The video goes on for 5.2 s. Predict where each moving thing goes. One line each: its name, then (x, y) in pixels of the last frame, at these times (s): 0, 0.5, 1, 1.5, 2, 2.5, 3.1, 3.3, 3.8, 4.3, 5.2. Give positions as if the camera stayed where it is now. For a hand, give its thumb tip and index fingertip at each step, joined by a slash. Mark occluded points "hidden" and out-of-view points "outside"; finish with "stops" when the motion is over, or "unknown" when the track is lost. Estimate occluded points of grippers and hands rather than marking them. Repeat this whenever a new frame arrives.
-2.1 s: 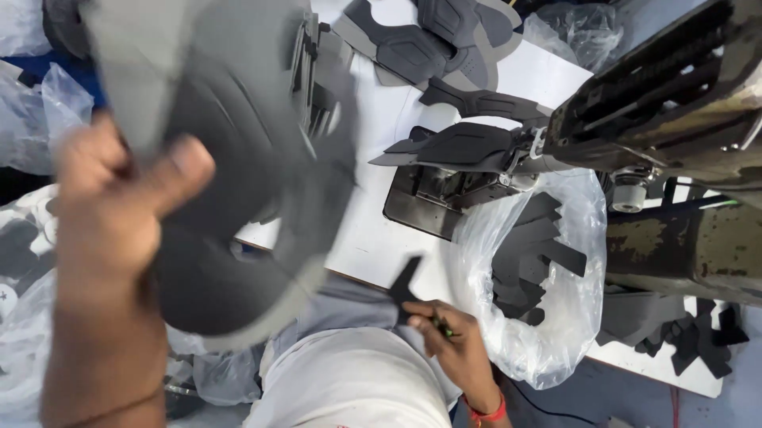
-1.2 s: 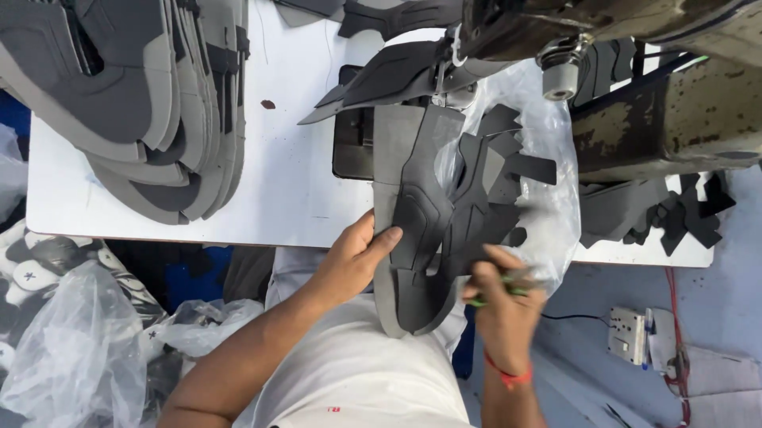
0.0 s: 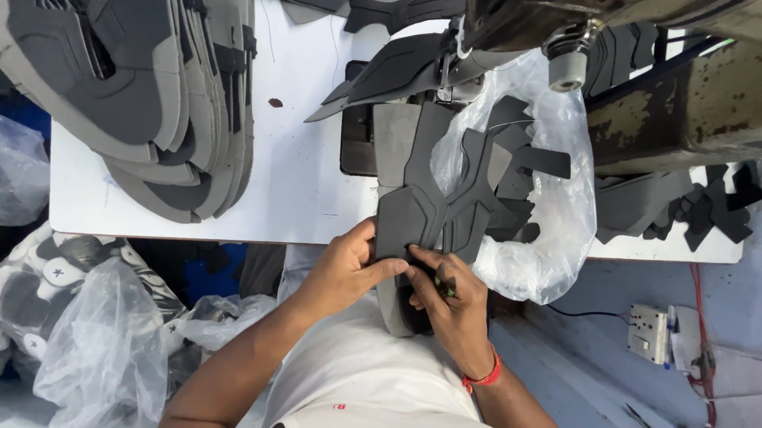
grey and black shoe upper: (431, 202) (419, 209) (420, 210) (414, 209) (418, 216) (419, 211) (414, 196) (412, 196) (411, 194) (413, 207) (415, 195)
black overlay piece: (402, 232) (389, 231) (388, 231) (378, 229) (376, 224) (374, 219) (377, 216) (378, 216) (376, 220) (369, 223) (371, 214)
green thread snips: (445, 283) (464, 268) (459, 271) (494, 268) (522, 269) (521, 264) (463, 264) (461, 255) (455, 248) (508, 238) (513, 250)
left hand: (401, 264)/(403, 237) (393, 258)/(391, 231) (393, 258)/(387, 236) (404, 264)/(406, 250) (404, 251)/(398, 240) (402, 244)/(396, 226) (404, 240)/(397, 218) (403, 241)/(395, 222) (403, 247)/(396, 222) (400, 251)/(396, 227) (400, 241)/(394, 216)
right hand: (411, 271)/(413, 252) (442, 262)/(435, 239) (424, 271)/(430, 245) (452, 263)/(459, 242) (483, 258)/(501, 238) (482, 254)/(499, 235) (434, 261)/(433, 252) (425, 256)/(425, 255) (429, 253)/(425, 252) (478, 230)/(489, 218) (484, 229)/(505, 208)

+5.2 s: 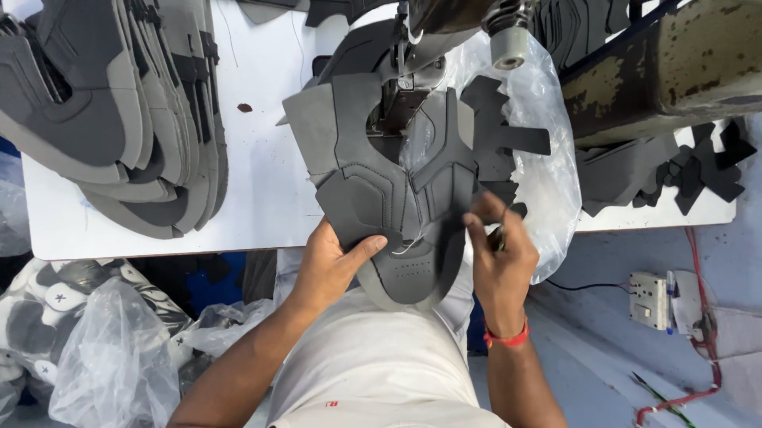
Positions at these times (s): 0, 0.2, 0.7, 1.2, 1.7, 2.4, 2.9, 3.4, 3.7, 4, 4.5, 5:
grey and black shoe upper: (393, 190) (395, 191) (408, 199) (431, 213) (430, 212) (430, 200) (426, 191) (423, 168) (428, 137) (426, 120) (430, 105) (427, 88)
black overlay piece: (350, 214) (354, 215) (381, 233) (413, 249) (407, 250) (404, 237) (402, 222) (398, 201) (405, 162) (406, 147) (409, 131) (410, 111)
green thread snips: (497, 238) (457, 243) (473, 257) (485, 259) (486, 265) (483, 261) (486, 258) (475, 235) (487, 196) (495, 171) (496, 152) (502, 114)
left hand: (381, 239)/(374, 214) (385, 242)/(377, 214) (406, 263)/(400, 237) (394, 253)/(392, 239) (394, 237)/(388, 237) (398, 203)/(389, 209) (403, 166)/(370, 180) (402, 143)/(383, 153) (407, 103)/(389, 113) (409, 82)/(381, 102) (408, 100)/(386, 96) (409, 80)/(381, 88)
right hand: (466, 219)/(485, 196) (427, 238)/(431, 214) (431, 261)/(437, 251) (444, 267)/(450, 262) (444, 267)/(450, 246) (441, 264)/(460, 221) (443, 258)/(469, 211) (434, 236)/(462, 188) (440, 195)/(480, 138) (445, 174)/(479, 118) (445, 157)/(479, 102) (450, 129)/(474, 92)

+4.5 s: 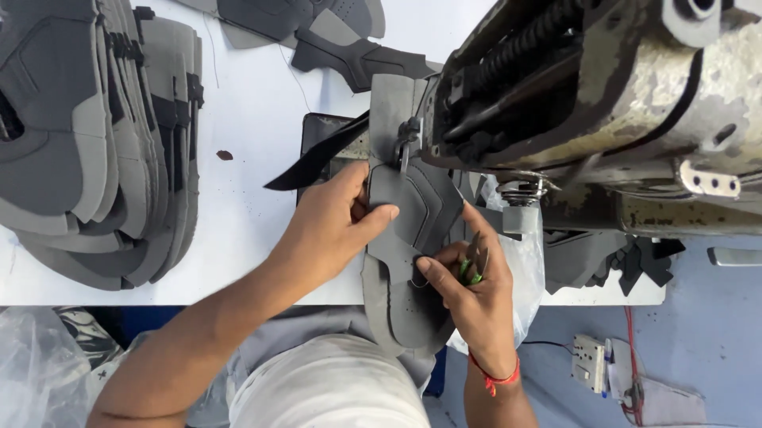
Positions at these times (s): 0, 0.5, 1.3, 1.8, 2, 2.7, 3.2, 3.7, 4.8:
grey and black shoe upper: (414, 208) (414, 189) (406, 178) (401, 186) (410, 176) (381, 182) (379, 188) (387, 179) (362, 124)
black overlay piece: (391, 232) (393, 211) (397, 193) (385, 179) (395, 168) (375, 159) (368, 127) (370, 126) (339, 143)
green thread snips: (474, 264) (484, 227) (474, 207) (444, 214) (456, 214) (472, 212) (455, 245) (406, 265) (491, 218)
left hand: (394, 207)/(371, 193) (397, 185)/(367, 184) (383, 180)/(380, 144) (388, 155)/(411, 141) (392, 189)/(398, 132) (382, 197)/(397, 121) (381, 177)/(413, 109) (391, 166)/(414, 106) (387, 175)/(365, 125)
right hand: (423, 261)/(462, 207) (431, 233)/(458, 196) (425, 205)/(434, 221) (400, 204)/(427, 190) (409, 202)/(435, 192) (430, 193)/(444, 168) (421, 227)/(427, 215) (410, 239)/(408, 256) (453, 196)/(462, 213)

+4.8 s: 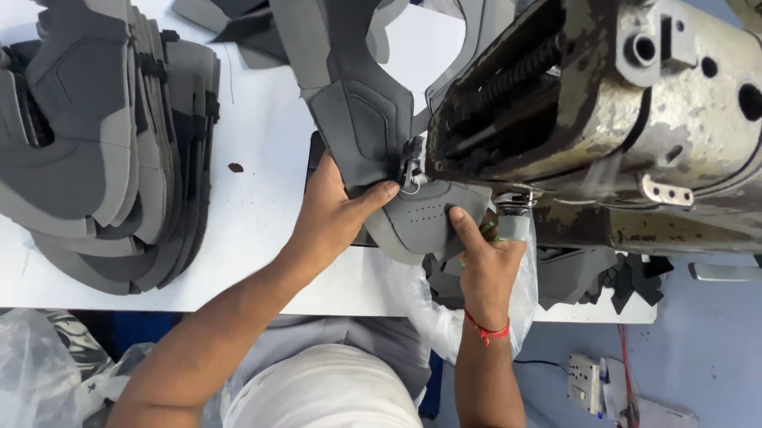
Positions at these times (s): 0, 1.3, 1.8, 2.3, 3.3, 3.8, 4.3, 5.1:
grey and black shoe upper: (375, 137) (369, 120) (340, 206) (340, 206) (340, 206) (340, 206) (349, 165) (344, 129)
grey and black shoe upper: hidden (268, 41) (261, 70) (225, 93) outside (292, 46) stops
black overlay piece: (348, 155) (344, 139) (333, 214) (333, 214) (333, 214) (333, 214) (336, 183) (339, 158)
green thread snips: (489, 229) hidden (397, 258) (272, 231) (311, 297) (478, 287) (474, 240) (479, 216)
left hand: (394, 185)/(375, 139) outside (133, 135)/(126, 43) (155, 232)/(112, 133) (28, 11)/outside (381, 297)/(333, 315) (382, 184)/(385, 190) (390, 158)/(391, 164)
right hand: (455, 208)/(462, 224) (461, 200)/(478, 194) (366, 262)/(406, 227) (223, 231)/(278, 213) (279, 320)/(299, 289) (445, 272)/(457, 245) (439, 224)/(456, 190) (455, 197)/(451, 187)

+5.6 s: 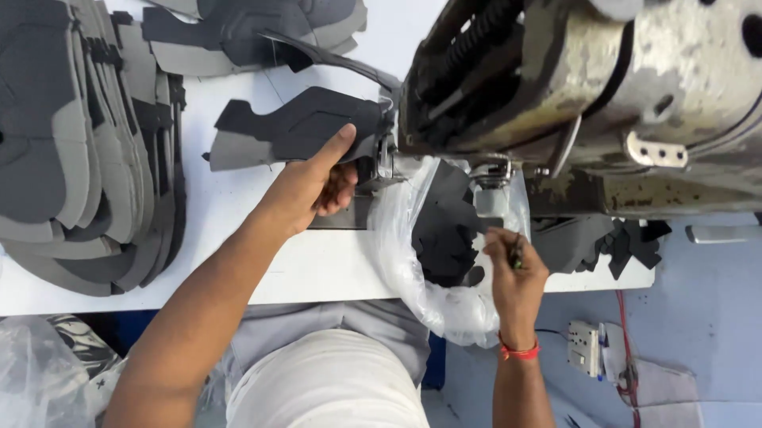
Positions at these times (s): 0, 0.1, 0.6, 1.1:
green thread snips: (514, 253) (489, 264) (519, 260) (519, 289)
black overlay piece: (479, 226) (475, 229) (475, 238) (445, 272)
left hand: (346, 134)/(348, 181) (344, 161)/(344, 205) outside outside
right hand: (498, 237)/(494, 231) (467, 246)/(473, 238) (496, 241)/(504, 245) (483, 273)/(485, 258)

